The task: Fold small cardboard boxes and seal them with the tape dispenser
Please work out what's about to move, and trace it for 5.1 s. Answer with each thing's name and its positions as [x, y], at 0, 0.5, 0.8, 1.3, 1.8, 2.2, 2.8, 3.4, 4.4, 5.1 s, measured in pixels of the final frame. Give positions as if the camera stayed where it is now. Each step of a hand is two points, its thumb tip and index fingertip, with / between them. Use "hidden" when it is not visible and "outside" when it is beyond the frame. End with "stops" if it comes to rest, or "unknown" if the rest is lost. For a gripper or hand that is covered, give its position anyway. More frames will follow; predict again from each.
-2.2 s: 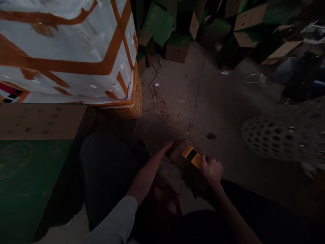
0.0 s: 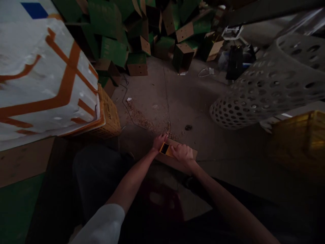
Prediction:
yellow tape dispenser: [168, 150] [182, 158] [192, 162] [203, 167] [212, 172] [210, 172] [214, 173] [212, 175] hidden [245, 145]
left hand: [167, 137]/[167, 137] [167, 137]/[166, 138] [167, 137]/[166, 137] [167, 137]/[165, 138] [167, 137]/[165, 139] [167, 137]/[166, 135] [194, 151]/[190, 152] [194, 151]/[190, 152] [194, 152]/[189, 151] [192, 154]/[188, 153]
right hand: [171, 145]/[177, 150] [184, 155]/[193, 160] [198, 164]/[205, 166] [206, 166]/[208, 168] [213, 171]/[217, 174] [211, 170]/[219, 176] [218, 172]/[222, 178] [215, 174]/[215, 177] unknown

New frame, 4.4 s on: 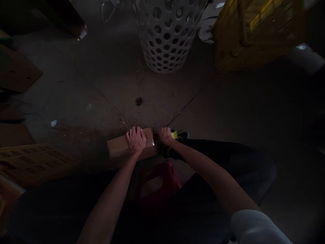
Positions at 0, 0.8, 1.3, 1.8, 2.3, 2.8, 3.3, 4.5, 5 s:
yellow tape dispenser: hidden [139, 105] [101, 103] [112, 103] [103, 125] [100, 127] [103, 128] [105, 132] [106, 132]
small brown cardboard box: [131, 146] [131, 151] [132, 166] [108, 176] [99, 178] [98, 173] [103, 173] [97, 177] [97, 174]
left hand: [141, 130]/[141, 130] [141, 134]/[140, 134] [136, 153]/[139, 138] [107, 175]/[107, 164] [102, 179]/[99, 160] [99, 174]/[99, 151] [104, 168]/[103, 155] [100, 170]/[98, 162] [98, 169]/[97, 163]

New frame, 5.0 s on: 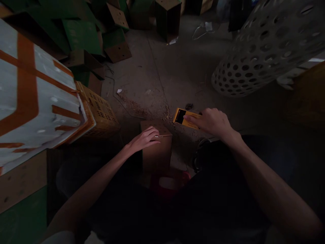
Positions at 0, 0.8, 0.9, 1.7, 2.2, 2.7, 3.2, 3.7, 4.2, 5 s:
small brown cardboard box: [156, 146] [155, 147] [155, 147] [152, 145] [157, 140] [164, 145] [171, 145] stops
left hand: [160, 143]/[160, 137] [159, 139]/[157, 132] [159, 139]/[157, 133] [162, 137]/[167, 131] [169, 155]/[176, 145] [185, 155]/[184, 151] [191, 150]/[191, 150] [168, 144]/[153, 127] [165, 142]/[152, 128] [162, 142]/[152, 128]

